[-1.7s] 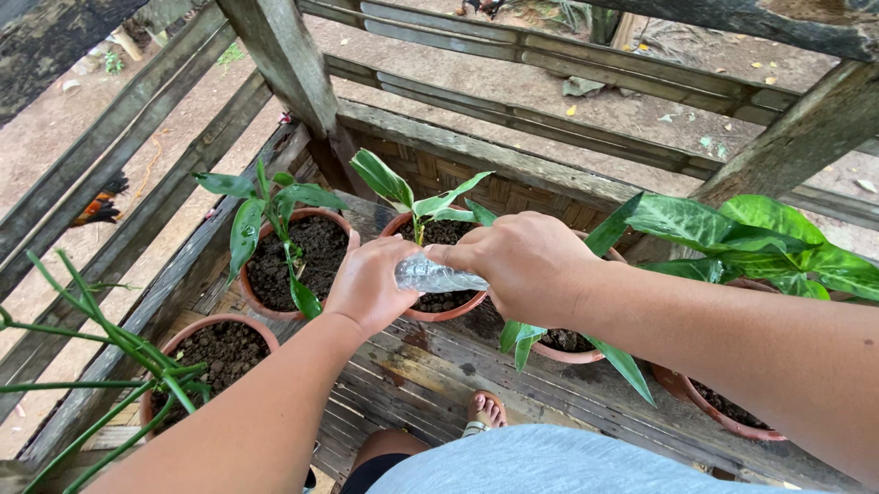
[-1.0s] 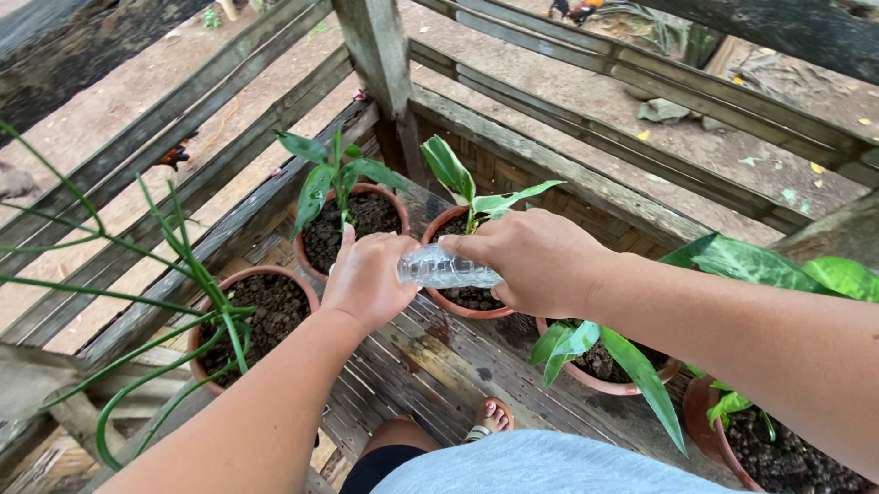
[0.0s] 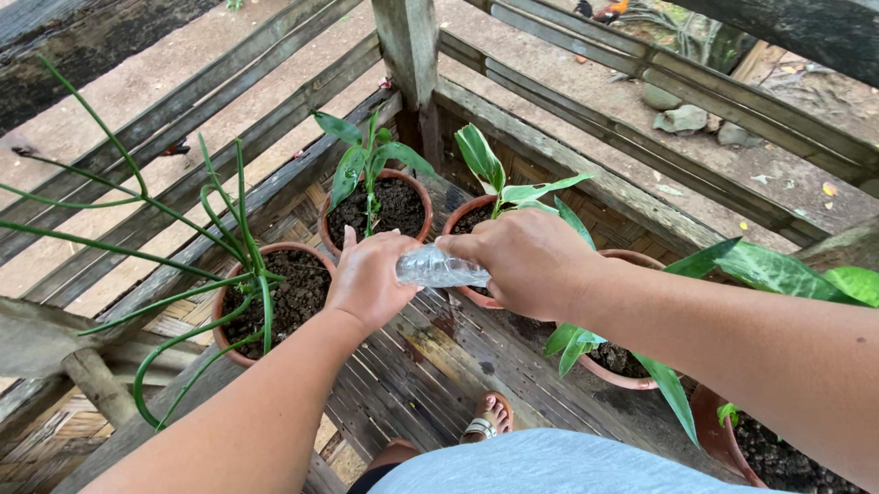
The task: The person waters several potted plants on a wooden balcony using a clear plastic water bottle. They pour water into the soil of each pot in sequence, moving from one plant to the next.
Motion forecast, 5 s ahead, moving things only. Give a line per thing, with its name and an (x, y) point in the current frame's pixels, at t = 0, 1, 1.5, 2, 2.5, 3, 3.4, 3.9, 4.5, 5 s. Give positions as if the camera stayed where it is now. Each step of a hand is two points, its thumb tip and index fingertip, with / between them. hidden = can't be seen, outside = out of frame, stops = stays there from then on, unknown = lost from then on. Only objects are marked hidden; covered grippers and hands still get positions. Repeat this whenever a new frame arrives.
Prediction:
clear plastic water bottle: (464, 269) (401, 296) (387, 300) (385, 300) (377, 295) (376, 285) (373, 277) (382, 269) (380, 273) (371, 279)
terracotta pot with long thin-stemmed plant: (277, 302) (277, 302) (277, 302) (277, 302) (277, 302) (277, 302) (266, 294) (263, 292) (248, 299) (262, 287)
left hand: (419, 283)/(420, 252) (373, 305)/(385, 272) (346, 346)/(333, 272) (296, 381)/(289, 313) (298, 359)/(298, 309) (287, 357)/(305, 306) (288, 352)/(305, 303) (303, 331)/(304, 289) (327, 332)/(295, 283) (277, 371)/(253, 324)
right hand: (489, 278)/(441, 248) (429, 319)/(403, 276) (411, 343)/(406, 280) (412, 347)/(413, 279) (411, 341)/(404, 276) (403, 326)/(409, 262) (407, 314)/(394, 254) (418, 298)/(399, 246) (416, 304)/(395, 250) (404, 312)/(390, 255)

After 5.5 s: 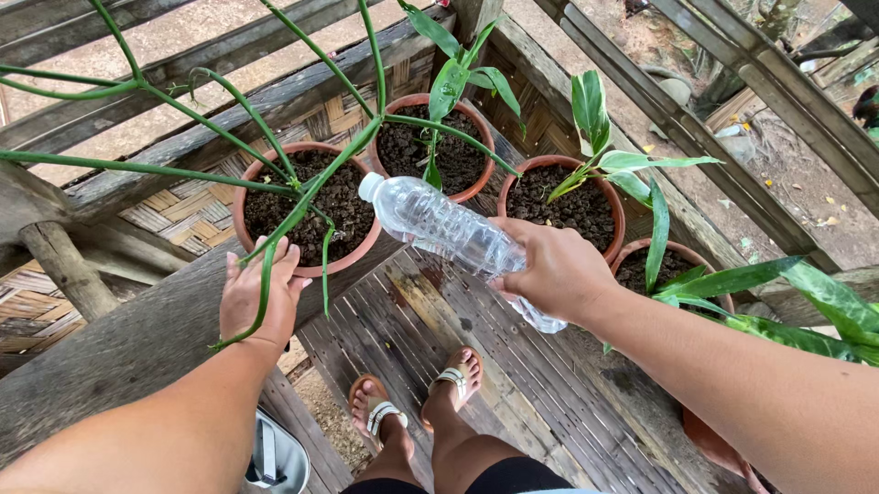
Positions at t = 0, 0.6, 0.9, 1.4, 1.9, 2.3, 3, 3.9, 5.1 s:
clear plastic water bottle: (464, 242) (458, 239) (455, 240) (455, 239) (461, 240) (468, 245) (496, 239) (494, 292) (484, 257)
terracotta pot with long thin-stemmed plant: (308, 209) (308, 207) (309, 207) (307, 217) (299, 220) (285, 209) (305, 213) (309, 222) (304, 214)
left hand: (303, 282)/(297, 248) (291, 285)/(286, 246) (284, 280)/(273, 251) (298, 287)/(281, 272) (322, 292)/(294, 281) (333, 276)/(299, 256) (324, 327)/(321, 266) (333, 291)/(319, 253) (335, 270)/(329, 262)
right hand: (492, 288)/(490, 218) (481, 286)/(485, 211) (481, 290)/(480, 219) (477, 289)/(484, 216) (483, 287)/(491, 216) (494, 294)/(497, 219) (522, 292)/(528, 218) (529, 345)/(518, 252) (516, 306)/(508, 235)

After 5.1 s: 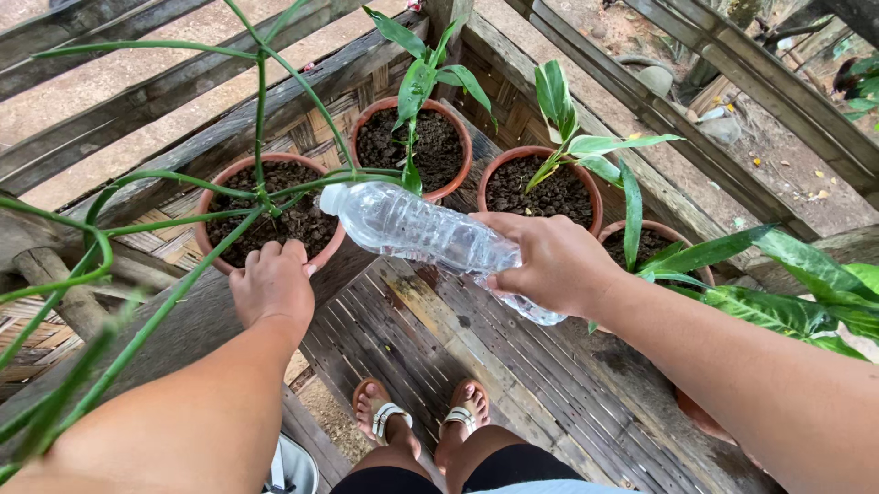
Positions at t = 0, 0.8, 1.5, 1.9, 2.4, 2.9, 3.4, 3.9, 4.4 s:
clear plastic water bottle: (444, 242) (465, 230) (461, 243) (465, 246) (457, 251) (449, 272) (442, 273) (465, 269) (486, 263)
left hand: (307, 269)/(300, 261) (297, 270)/(297, 260) (304, 282)/(303, 275) (328, 260)/(318, 221) (421, 286)/(425, 207) (410, 281)/(415, 239) (400, 280)/(406, 241) (423, 273)/(429, 242) (436, 271)/(440, 233)
right hand: (478, 287)/(468, 217) (504, 268)/(481, 198) (507, 285)/(485, 218) (507, 280)/(481, 218) (499, 274)/(463, 225) (493, 327)/(440, 234) (502, 307)/(437, 240) (530, 291)/(463, 238) (545, 290)/(477, 231)

